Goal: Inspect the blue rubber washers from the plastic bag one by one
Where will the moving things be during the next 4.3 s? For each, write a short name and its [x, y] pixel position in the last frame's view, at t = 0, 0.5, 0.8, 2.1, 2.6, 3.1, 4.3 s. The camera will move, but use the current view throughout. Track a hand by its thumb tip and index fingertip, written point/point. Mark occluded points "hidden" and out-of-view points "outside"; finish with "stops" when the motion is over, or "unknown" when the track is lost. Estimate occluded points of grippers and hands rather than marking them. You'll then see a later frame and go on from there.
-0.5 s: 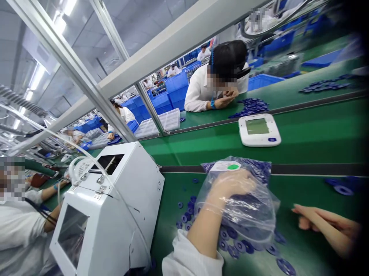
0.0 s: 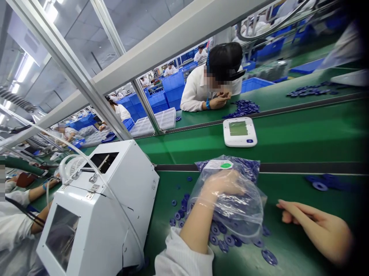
clear plastic bag of blue washers: hidden [222, 189] [219, 185] [218, 184] hidden hidden [214, 183]

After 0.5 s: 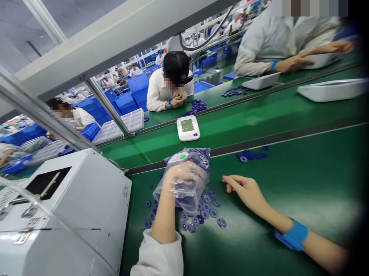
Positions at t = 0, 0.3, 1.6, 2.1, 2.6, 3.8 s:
clear plastic bag of blue washers: [186, 178] [183, 175] [183, 174] hidden hidden [178, 175]
left hand: [202, 180]/[205, 180] [206, 171]/[204, 179] [197, 161]/[195, 168] unknown

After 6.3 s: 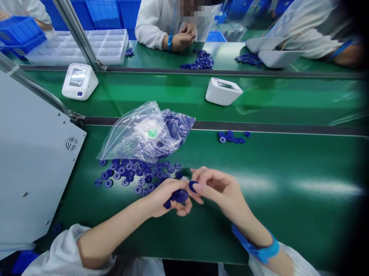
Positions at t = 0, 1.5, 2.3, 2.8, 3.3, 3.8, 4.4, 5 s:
handful of blue rubber washers: [178, 197] [179, 210] [174, 207] [177, 208] [178, 208] [179, 201] [177, 204] [175, 203]
blue rubber washer: [194, 186] [201, 225] [193, 215] [195, 221] [195, 220] [193, 209] [179, 173] hidden
left hand: [190, 181]/[199, 198] [193, 216]/[199, 237] [190, 212]/[199, 235] [191, 221]/[202, 239] [191, 220]/[197, 237] [193, 210]/[193, 221] [188, 181]/[193, 204] [188, 176]/[189, 194]
right hand: [193, 184]/[200, 190] [213, 257]/[198, 217] [196, 215]/[194, 216] [204, 208]/[199, 221] [207, 229]/[196, 215] [192, 211]/[199, 215] [186, 176]/[180, 172] [181, 194]/[183, 200]

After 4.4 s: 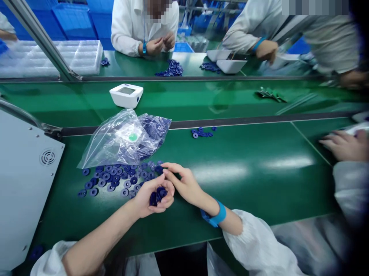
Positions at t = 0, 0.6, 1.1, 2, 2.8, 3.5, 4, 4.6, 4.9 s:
handful of blue rubber washers: [158, 195] [158, 196] [159, 196] [156, 207] [156, 202] [159, 196] [158, 193] [157, 192] [156, 188]
blue rubber washer: hidden hidden [170, 186] [173, 200] [170, 193] [162, 171] hidden hidden hidden
left hand: [166, 174]/[171, 193] [166, 170]/[169, 186] [169, 178]/[172, 190] [169, 197]/[180, 211] [169, 188]/[176, 201] [169, 177]/[174, 191] [160, 168]/[170, 181] [162, 166]/[167, 181] [161, 168]/[165, 179]
right hand: [166, 171]/[160, 168] [163, 187]/[164, 192] [169, 180]/[173, 188] [176, 192]/[176, 202] [168, 188]/[172, 197] [165, 171]/[163, 162] [162, 193]/[169, 197] [167, 174]/[164, 177] [173, 174]/[166, 176]

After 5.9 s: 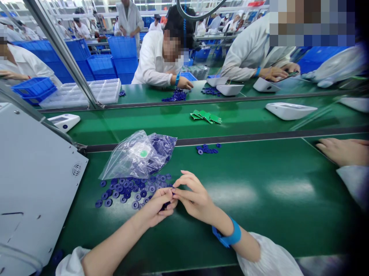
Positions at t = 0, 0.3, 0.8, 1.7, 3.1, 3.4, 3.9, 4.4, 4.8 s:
handful of blue rubber washers: [165, 205] [165, 206] [164, 205] [165, 208] [164, 209] [164, 212] stops
blue rubber washer: [174, 192] [175, 191] [174, 191] [175, 194] [175, 196] [175, 199] [176, 200] [178, 202] [177, 205]
left hand: [176, 191]/[174, 197] [175, 191]/[175, 198] [175, 191]/[172, 195] [177, 195]/[175, 201] [175, 197]/[178, 201] [176, 199]/[181, 206] [178, 200]/[183, 205] [175, 203]/[177, 209] [174, 206]/[175, 211]
right hand: [178, 192]/[172, 195] [178, 191]/[175, 196] [177, 191]/[172, 188] [179, 195]/[177, 198] [172, 203]/[170, 192] [172, 206]/[171, 198] [173, 207]/[171, 197] [179, 211]/[171, 197] [179, 216]/[170, 200]

